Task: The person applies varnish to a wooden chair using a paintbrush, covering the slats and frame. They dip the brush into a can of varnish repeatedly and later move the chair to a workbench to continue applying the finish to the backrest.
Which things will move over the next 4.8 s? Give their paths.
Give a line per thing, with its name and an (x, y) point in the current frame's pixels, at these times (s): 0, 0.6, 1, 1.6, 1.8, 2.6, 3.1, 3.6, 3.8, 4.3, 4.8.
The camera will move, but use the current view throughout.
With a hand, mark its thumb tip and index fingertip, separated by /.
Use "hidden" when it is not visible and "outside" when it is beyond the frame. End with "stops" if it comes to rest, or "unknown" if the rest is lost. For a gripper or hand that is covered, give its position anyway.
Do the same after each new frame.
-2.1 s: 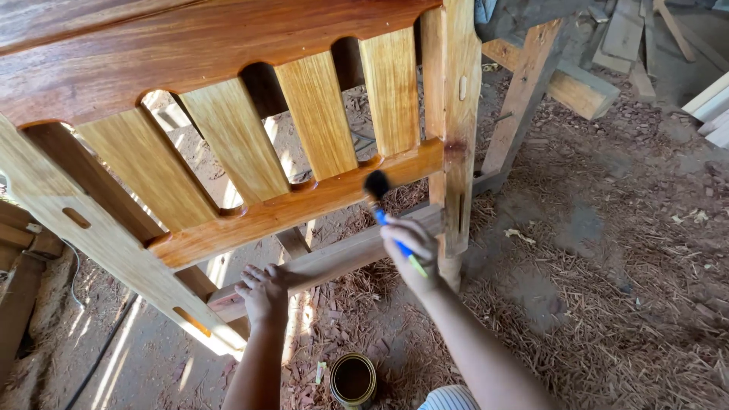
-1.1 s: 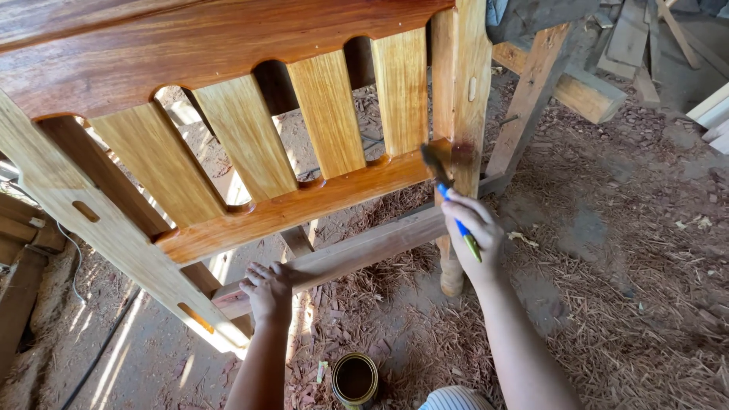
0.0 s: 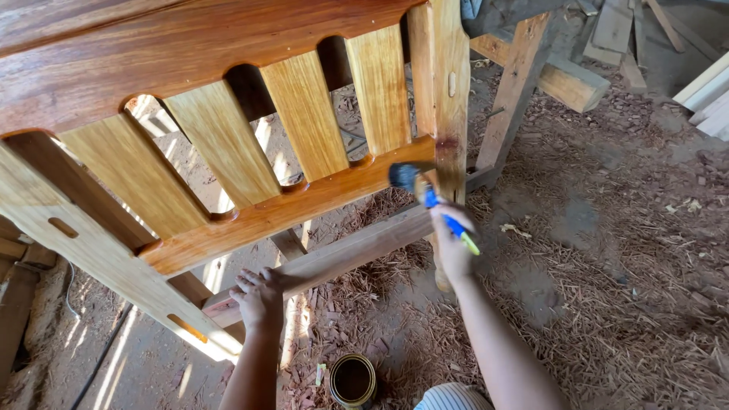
blue and yellow paintbrush: (434, 204) (462, 203) (435, 95) (434, 91) (441, 110) (394, 222) (319, 256) (386, 224) (333, 250) (461, 195) (451, 197)
left hand: (263, 288)/(258, 267) (265, 284)/(256, 273) (266, 288)/(259, 269) (266, 287)/(257, 270) (267, 286)/(259, 272) (224, 354)/(227, 347) (279, 368)/(274, 365) (286, 384)/(273, 369) (289, 384)/(279, 369) stops
right hand: (433, 214)/(436, 211) (460, 210)/(463, 209) (427, 93)/(438, 78) (429, 98)/(444, 79) (434, 111)/(442, 101) (388, 226)/(394, 225) (322, 272)/(322, 273) (374, 233)/(380, 236) (326, 260)/(333, 263) (457, 199)/(462, 203) (451, 203)/(456, 206)

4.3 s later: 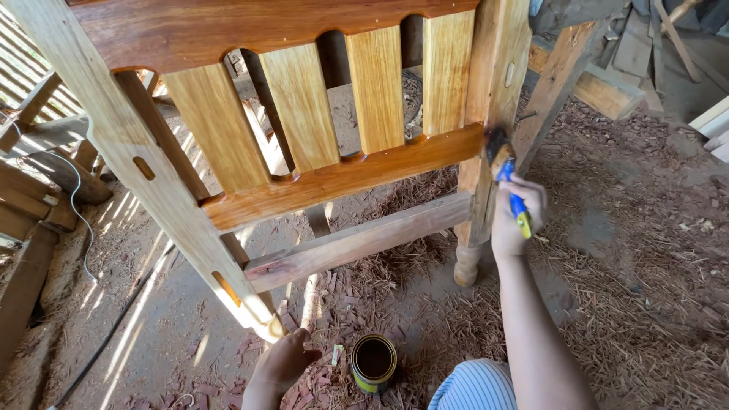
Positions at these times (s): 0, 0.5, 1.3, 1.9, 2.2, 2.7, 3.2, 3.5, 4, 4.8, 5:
blue and yellow paintbrush: (508, 180) (496, 183) (514, 191) (275, 266) (325, 229) (421, 234) (375, 338) (369, 357) (364, 361) (355, 356) (344, 330)
open green and yellow varnish can: (372, 363) (372, 363) (372, 363) (372, 363) (372, 363) (372, 363) (372, 363) (372, 363) (372, 363) (359, 362) (339, 340)
left hand: (323, 351)/(308, 339) (320, 354)/(307, 342) (324, 354)/(308, 344) (329, 354)/(312, 347) (329, 361)/(312, 348) (305, 347)/(303, 345) (300, 355)/(291, 352) (304, 356)/(294, 359) (330, 377)/(350, 391) (329, 356)/(360, 345) (310, 346)/(332, 325)
right hand: (503, 184)/(508, 187) (494, 188)/(500, 190) (502, 196)/(510, 198) (269, 274)/(276, 275) (323, 240)/(328, 241) (417, 233)/(424, 234) (370, 343)/(372, 337) (365, 366)/(366, 360) (361, 373)/(360, 364) (350, 366)/(352, 359) (339, 334)/(341, 332)

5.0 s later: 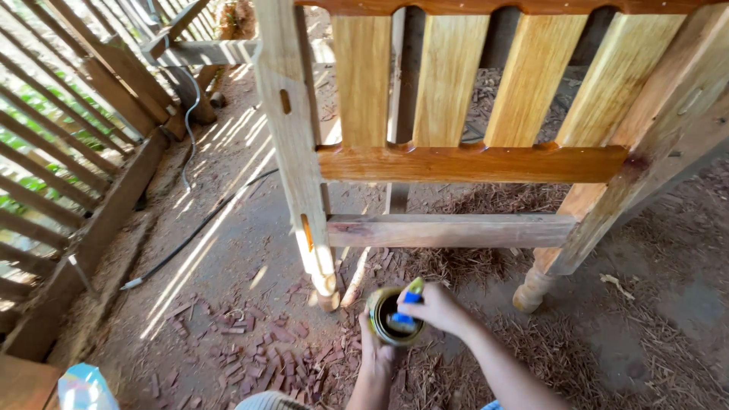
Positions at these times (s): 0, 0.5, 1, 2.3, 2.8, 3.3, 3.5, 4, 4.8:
blue and yellow paintbrush: (406, 310) (359, 245) (339, 243) (374, 207) (388, 201) (389, 194) (385, 183) (393, 199) (396, 231)
open green and yellow varnish can: (393, 317) (332, 263) (314, 260) (291, 261) (293, 263) (296, 263) (294, 262) (296, 261) (290, 261)
left hand: (364, 313)/(389, 300) (297, 254)/(332, 235) (282, 261)/(307, 243) (257, 272)/(283, 246) (257, 272)/(284, 244) (259, 274)/(286, 246) (256, 269)/(285, 238) (258, 273)/(288, 245) (256, 274)/(283, 244)
right hand: (400, 312)/(403, 311) (358, 243)/(361, 237) (330, 244)/(344, 232) (376, 218)/(381, 211) (392, 209)/(398, 200) (397, 197)/(401, 190) (392, 189)/(397, 182) (388, 204)/(392, 200) (391, 236)/(396, 230)

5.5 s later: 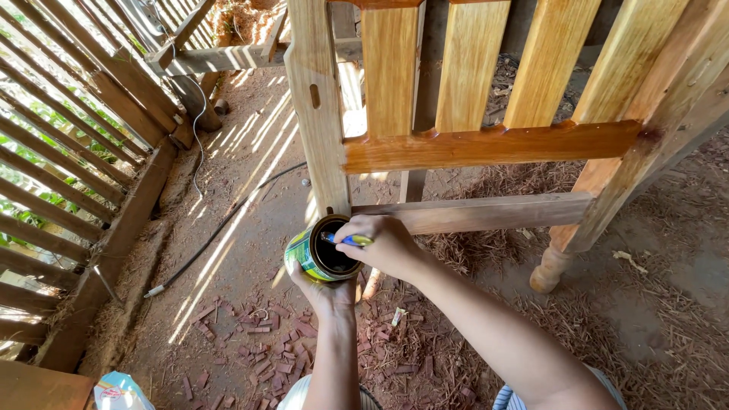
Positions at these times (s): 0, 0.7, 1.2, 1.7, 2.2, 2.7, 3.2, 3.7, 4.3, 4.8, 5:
blue and yellow paintbrush: (345, 240) (335, 252) (393, 235) (437, 194) (420, 184) (460, 178) (399, 196) (506, 216) (470, 202) (429, 213) (475, 216)
left hand: (289, 261)/(315, 235) (291, 263)/(314, 238) (286, 263)/(308, 239) (285, 262)/(305, 237) stops
right hand: (339, 249)/(337, 242) (341, 260)/(340, 260) (393, 244)/(390, 242) (434, 204)/(437, 199) (415, 190)/(420, 184) (457, 184)/(462, 179) (392, 209)/(397, 208) (504, 217)/(511, 214) (464, 212)/(466, 208) (424, 224)/(423, 219) (475, 234)/(475, 230)

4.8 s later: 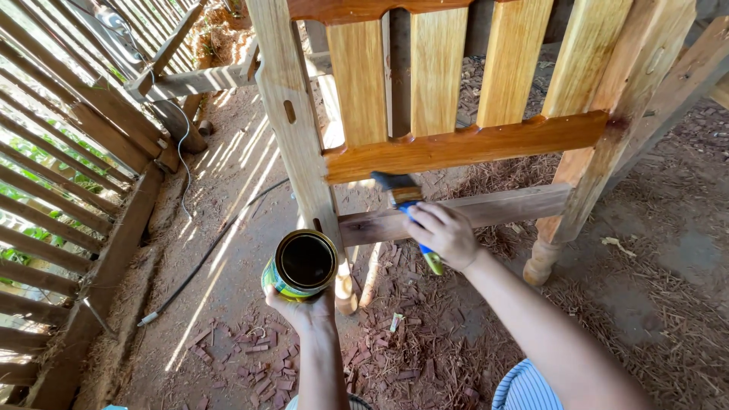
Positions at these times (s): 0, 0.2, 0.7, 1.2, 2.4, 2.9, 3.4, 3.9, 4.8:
blue and yellow paintbrush: (411, 216) (457, 215) (529, 199) (559, 197) (383, 207) (405, 203) (477, 195) (559, 180) (533, 191)
right hand: (407, 228)/(405, 222) (459, 233)/(458, 228) (542, 199)/(539, 198) (566, 200)/(567, 198) (392, 204)/(389, 205) (418, 202)/(412, 204) (492, 198)/(486, 198) (577, 189)/(569, 186) (537, 191)/(539, 190)

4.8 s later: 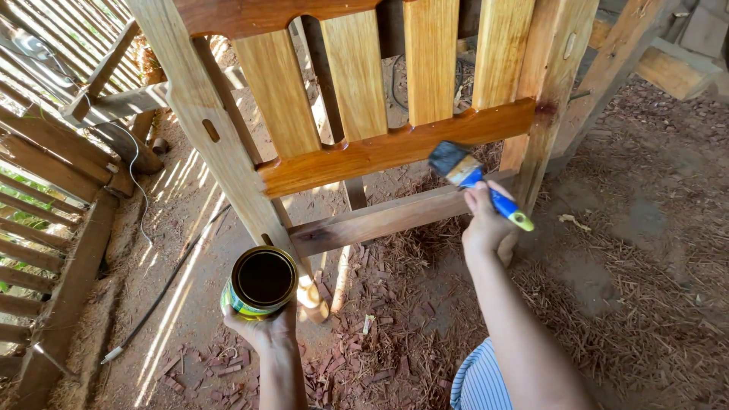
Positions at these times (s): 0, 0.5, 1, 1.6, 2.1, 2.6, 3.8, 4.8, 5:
blue and yellow paintbrush: (480, 184) (502, 185) (427, 197) (533, 178) (518, 178) (440, 191) (419, 190) (486, 159) (539, 158)
right hand: (483, 184)/(485, 183) (505, 184)/(509, 189) (430, 199)/(436, 200) (546, 176)/(546, 185) (522, 178)/(524, 184) (443, 190)/(450, 195) (411, 189)/(421, 197) (479, 169)/(491, 169) (526, 164)/(534, 166)

